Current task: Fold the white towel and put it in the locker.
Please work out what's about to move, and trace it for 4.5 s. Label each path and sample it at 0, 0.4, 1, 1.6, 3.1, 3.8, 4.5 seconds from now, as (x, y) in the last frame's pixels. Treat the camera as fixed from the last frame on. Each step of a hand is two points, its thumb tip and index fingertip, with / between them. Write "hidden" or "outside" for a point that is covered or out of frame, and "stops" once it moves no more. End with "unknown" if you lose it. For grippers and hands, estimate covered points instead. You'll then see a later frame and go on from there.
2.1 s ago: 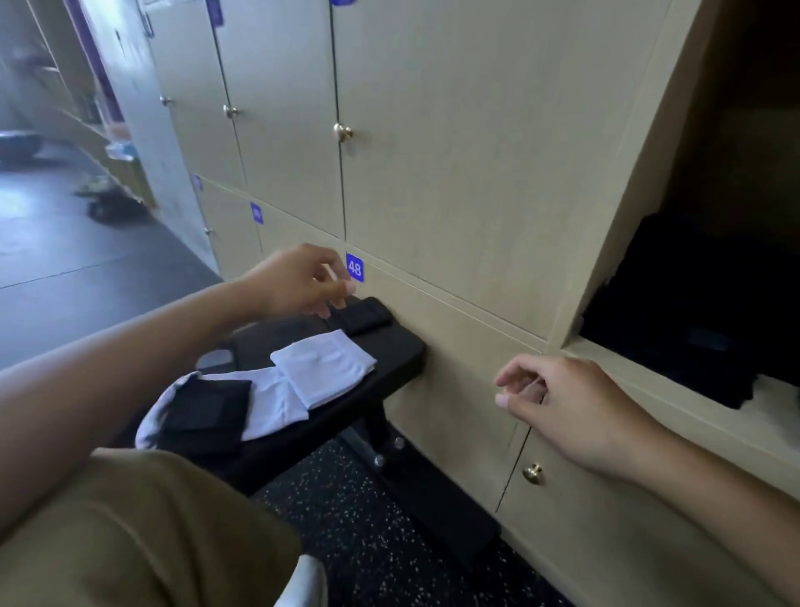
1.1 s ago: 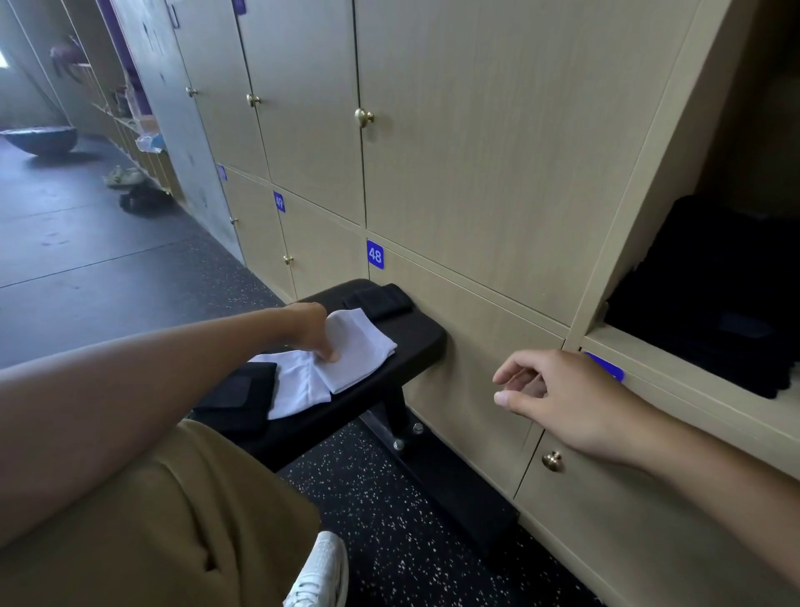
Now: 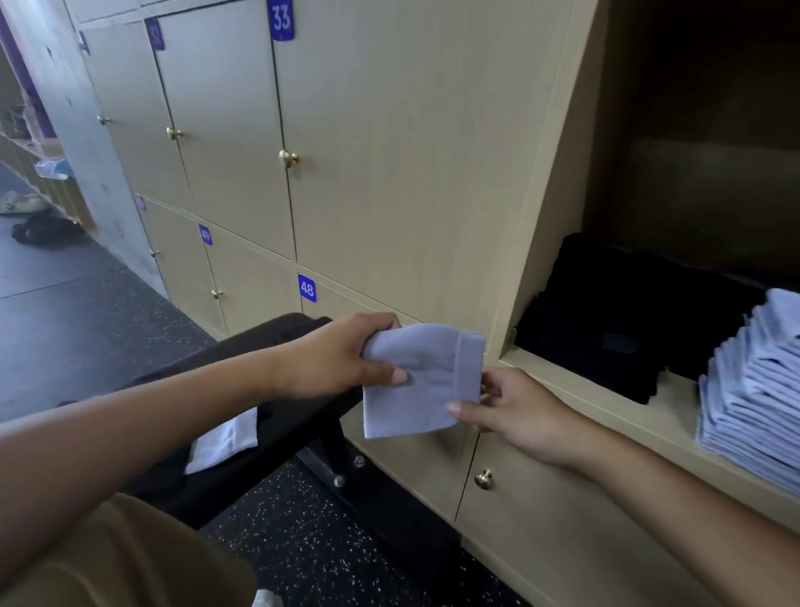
folded white towel: (421, 379) (468, 363) (554, 394) (636, 280) outside outside outside
left hand: (405, 377)/(392, 358) (445, 353)/(450, 335) (554, 331)/(535, 339) (577, 246)/(573, 258) outside outside (647, 301)/(632, 313)
right hand: (445, 406)/(442, 397) (499, 358)/(499, 359) (553, 329)/(565, 286) (677, 298)/(732, 272) outside outside (721, 308)/(720, 315)

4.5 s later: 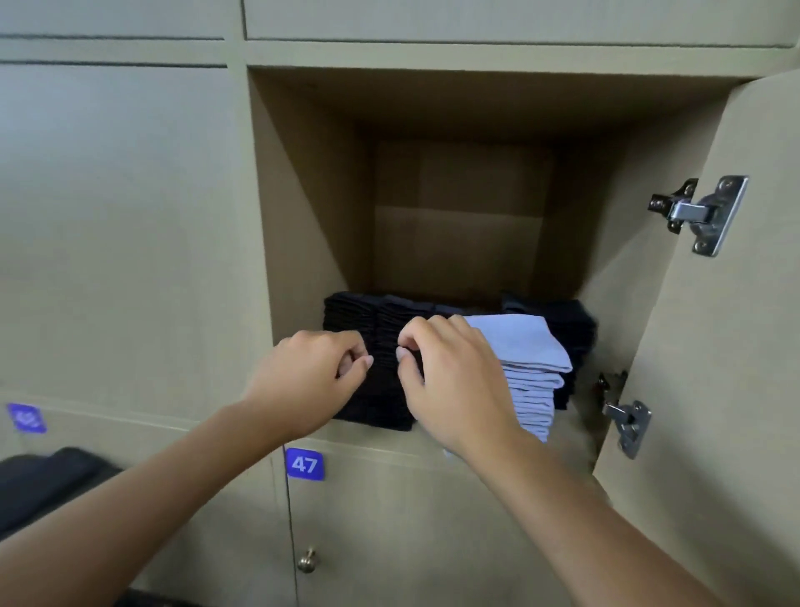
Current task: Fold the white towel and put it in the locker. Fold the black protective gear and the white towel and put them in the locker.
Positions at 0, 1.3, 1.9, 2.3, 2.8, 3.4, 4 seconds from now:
black protective wrap: hidden outside outside outside outside outside (131, 425)
left hand: (367, 354)/(359, 366) outside outside outside outside outside outside
right hand: (405, 351)/(409, 354) (52, 541)/(62, 502) outside outside outside outside/(3, 501) (181, 410)/(179, 411)

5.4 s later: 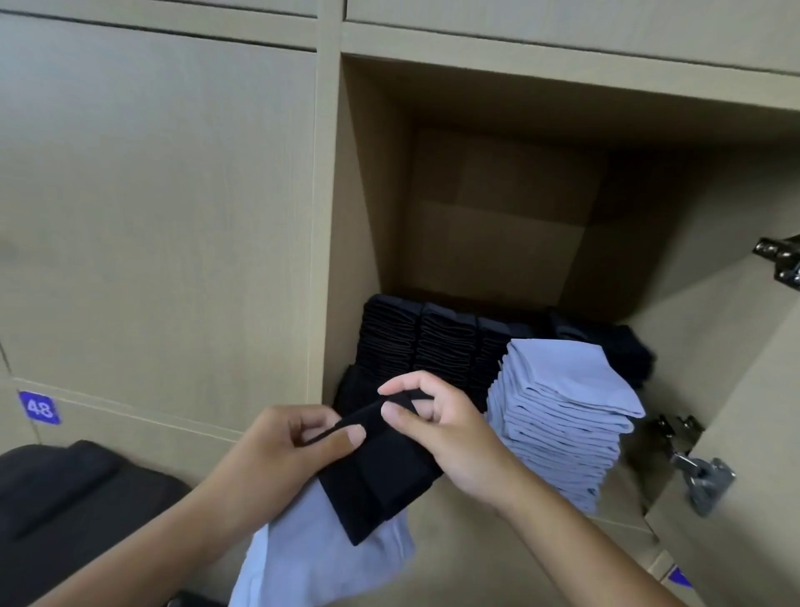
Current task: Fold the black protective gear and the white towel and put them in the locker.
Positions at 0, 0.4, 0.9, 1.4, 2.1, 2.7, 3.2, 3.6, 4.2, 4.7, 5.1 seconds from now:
long white towel: (319, 544) (305, 541) (297, 524) (307, 526) (301, 534) (279, 548) (329, 552) (348, 535) (323, 452) (305, 531) (324, 534)
black protective wrap: (379, 463) (347, 424) (418, 316) (397, 287) (391, 302) (374, 316) hidden hidden hidden hidden hidden
left hand: (374, 410)/(344, 463) (322, 405)/(320, 438) (325, 433)/(313, 440) (335, 451)/(325, 438) (332, 460)/(322, 454) (313, 470)/(315, 440) (332, 511)/(338, 473) outside/(283, 598) (198, 489)/(194, 483) (282, 491)/(269, 485) (325, 479)/(326, 468)
right hand: (383, 404)/(379, 391) (376, 423)/(393, 398) (450, 308)/(429, 301) (414, 286)/(410, 273) (402, 311)/(414, 297) (375, 368)/(368, 365) (374, 464)/(369, 457) (393, 444)/(395, 449) (424, 401)/(421, 405) (370, 413)/(345, 428) (340, 426)/(317, 453)

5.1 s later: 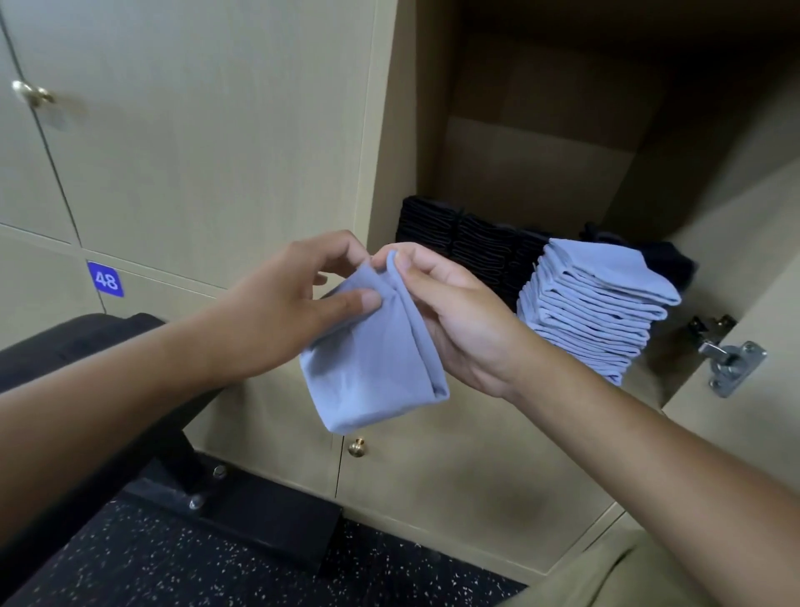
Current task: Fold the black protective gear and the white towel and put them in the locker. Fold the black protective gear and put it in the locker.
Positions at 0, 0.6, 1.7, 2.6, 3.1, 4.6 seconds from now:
long white towel: (372, 353) (413, 331) (516, 239) (652, 198) (636, 224) (660, 240)
left hand: (378, 295)/(378, 292) (412, 260)/(400, 271) (490, 246)/(456, 241) (583, 217)/(586, 207) (604, 220)/(596, 209) (478, 242)/(468, 258)
right hand: (393, 256)/(372, 273) (406, 274)/(418, 257) (529, 229)/(556, 210) (664, 222)/(671, 203) (687, 229)/(674, 206) (560, 241)/(562, 249)

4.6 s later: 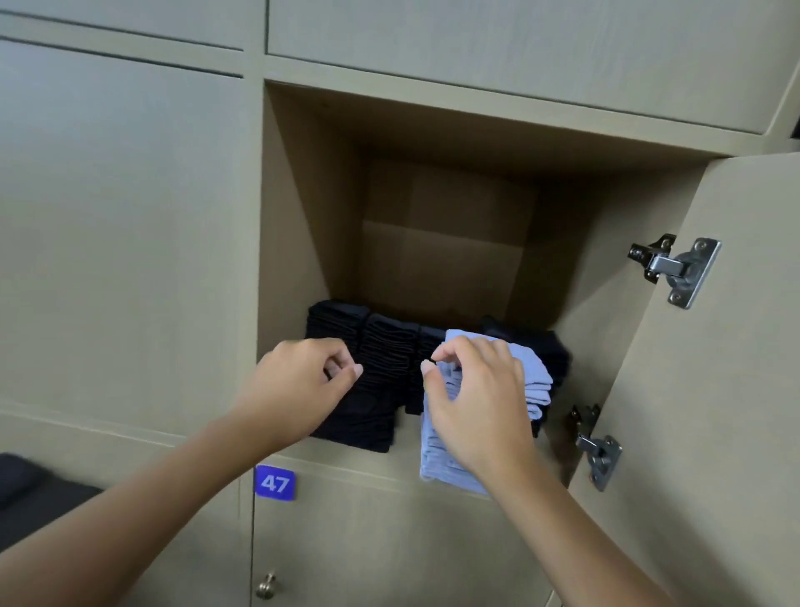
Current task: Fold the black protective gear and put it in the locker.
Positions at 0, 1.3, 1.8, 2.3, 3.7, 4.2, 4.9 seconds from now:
left hand: (359, 363)/(350, 379) outside outside outside outside outside outside
right hand: (429, 361)/(435, 365) (131, 530)/(147, 495) (118, 536)/(133, 501) (80, 553)/(93, 509) (77, 568)/(88, 518) (81, 569)/(93, 519) outside

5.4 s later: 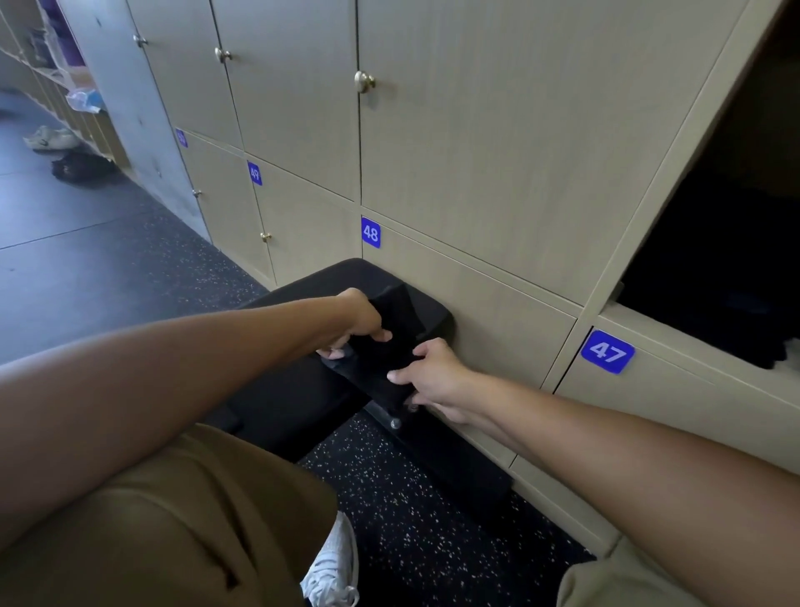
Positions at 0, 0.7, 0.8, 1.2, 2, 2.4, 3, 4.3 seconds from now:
black protective wrap: (391, 323) (424, 272) (431, 262) (474, 274) (578, 313) (573, 308) (605, 343) (575, 314)
narrow black strap: (385, 389) (514, 345) (544, 332) (660, 339) (691, 278) (711, 294) (781, 324) (708, 261)
left hand: (389, 340)/(367, 330) (425, 288)/(421, 279) (436, 279)/(431, 270) (478, 290)/(479, 280) (591, 298)/(585, 300) (595, 297)/(594, 299) (636, 332)/(613, 329) (585, 316)/(583, 309)
right hand: (387, 375)/(407, 351) (536, 324)/(544, 319) (565, 312)/(576, 307) (652, 299)/(668, 282) (688, 300)/(705, 270) (664, 306)/(682, 281) (629, 346)/(645, 313) (696, 294)/(708, 270)

